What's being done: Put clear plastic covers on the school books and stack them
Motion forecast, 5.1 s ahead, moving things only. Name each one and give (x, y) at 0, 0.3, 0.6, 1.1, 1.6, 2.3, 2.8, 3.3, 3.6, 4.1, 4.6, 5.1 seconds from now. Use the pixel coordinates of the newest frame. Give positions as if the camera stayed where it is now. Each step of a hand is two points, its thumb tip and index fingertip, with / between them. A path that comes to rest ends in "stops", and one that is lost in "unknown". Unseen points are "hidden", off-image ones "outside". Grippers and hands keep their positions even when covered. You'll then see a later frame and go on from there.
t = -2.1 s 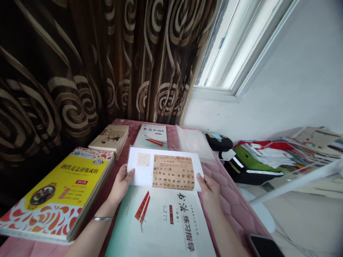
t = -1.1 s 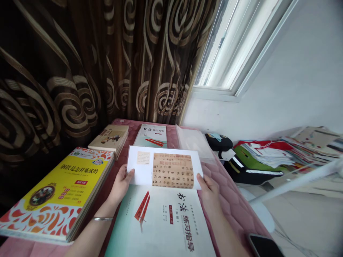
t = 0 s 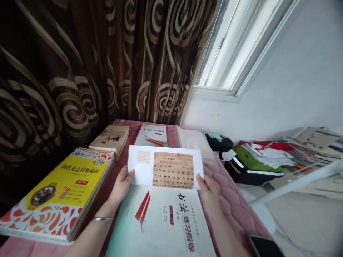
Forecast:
clear plastic book cover: (164, 166) (164, 166) (165, 163) (163, 162) (162, 164) (160, 164) (161, 165) (159, 174) stops
left hand: (136, 169)/(134, 169) (136, 170)/(135, 170) (135, 171)/(134, 170) (136, 171)/(132, 165) (135, 170)/(132, 167) (166, 249)/(168, 231) (161, 251)/(167, 241) outside/(172, 244) (167, 218)/(166, 192) (169, 215)/(166, 191) (139, 199)/(138, 182) (162, 174)/(160, 163)
right hand: (195, 175)/(193, 178) (195, 175)/(192, 174) (195, 172)/(191, 170) (189, 162)/(188, 164) (186, 165)/(187, 164) (187, 165)/(189, 164) (187, 165)/(189, 163) (189, 175)/(189, 174) (189, 175)/(189, 174) (168, 186)/(169, 173) (173, 199)/(177, 185) (172, 199)/(177, 185)

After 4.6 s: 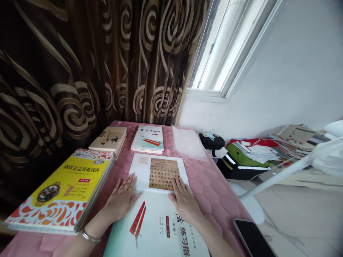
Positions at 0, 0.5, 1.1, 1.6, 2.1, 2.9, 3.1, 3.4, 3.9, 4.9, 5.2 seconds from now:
left hand: (138, 194)/(137, 179) (159, 172)/(157, 161) (156, 171)/(155, 161) (138, 166)/(135, 158) (162, 165)/(158, 157) (149, 164)/(148, 155) (149, 163)/(148, 155) (139, 172)/(136, 163) (137, 179)/(137, 169) stops
right hand: (169, 193)/(173, 181) (168, 193)/(172, 181) (156, 163)/(160, 158) (171, 165)/(176, 159) (171, 165)/(176, 159) (159, 162)/(163, 157) (171, 163)/(176, 158) (171, 164)/(176, 158) (140, 164)/(146, 162) (132, 162)/(138, 163) (135, 154)/(140, 155)

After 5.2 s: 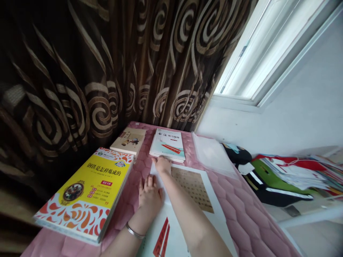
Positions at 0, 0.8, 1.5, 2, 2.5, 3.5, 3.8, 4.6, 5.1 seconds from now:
left hand: (158, 188)/(156, 177) (158, 187)/(154, 176) (215, 202)/(205, 186) (214, 203)/(205, 186) (215, 203)/(205, 186) (214, 203)/(205, 186) (212, 197)/(203, 183) (168, 170)/(167, 161) (167, 170)/(167, 161)
right hand: (154, 159)/(159, 160) (202, 186)/(200, 178) (208, 181)/(210, 179) (207, 173)/(212, 177) (207, 180)/(211, 182) (207, 180)/(213, 186) (209, 175)/(212, 181) (179, 170)/(178, 166) (194, 175)/(200, 171)

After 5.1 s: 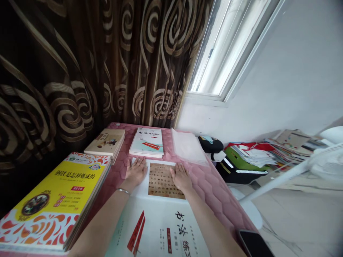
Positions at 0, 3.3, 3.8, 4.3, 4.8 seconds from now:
white and teal calligraphy book: (156, 204) (158, 211) (143, 203) (144, 201) (152, 201)
clear plastic book cover: (156, 178) (149, 184) (115, 186) (116, 187) (125, 183)
left hand: (146, 167)/(146, 158) (134, 168)/(134, 169) (103, 179)/(100, 181) (102, 183)/(95, 188) (120, 180)/(118, 179)

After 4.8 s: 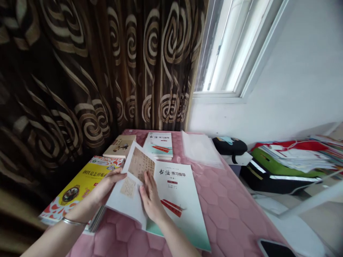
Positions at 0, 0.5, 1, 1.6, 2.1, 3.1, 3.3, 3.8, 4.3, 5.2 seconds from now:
white and teal calligraphy book: (158, 196) (176, 202) (176, 200) (176, 202) (174, 202) stops
clear plastic book cover: (134, 180) (162, 189) (176, 200) (176, 202) (174, 202) stops
left hand: (128, 175)/(128, 175) (162, 178)/(163, 169) (187, 202)/(184, 187) (193, 181)/(187, 173) (166, 169)/(162, 161) (163, 208)/(160, 190) (160, 208)/(156, 191) (193, 237)/(188, 209) (182, 191)/(177, 178) (158, 189)/(155, 177)

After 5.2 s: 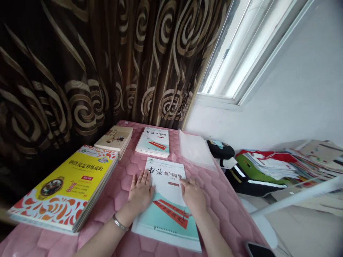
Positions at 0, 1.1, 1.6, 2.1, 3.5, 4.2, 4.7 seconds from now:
white and teal calligraphy book: (166, 198) (162, 195) (166, 198) (183, 177) (165, 209) stops
clear plastic book cover: (166, 198) (162, 195) (166, 198) (183, 177) (165, 197) (165, 155) (167, 162)
left hand: (151, 186)/(150, 172) (152, 185)/(150, 172) (152, 185)/(150, 172) (144, 174)/(144, 167) (133, 171)/(141, 168) (137, 174)/(140, 173) (137, 174)/(142, 172)
right hand: (183, 183)/(179, 180) (170, 211)/(172, 195) (182, 191)/(181, 188) (192, 166)/(189, 166) (189, 225)/(179, 227) (175, 139)/(176, 141) (155, 191)/(151, 181)

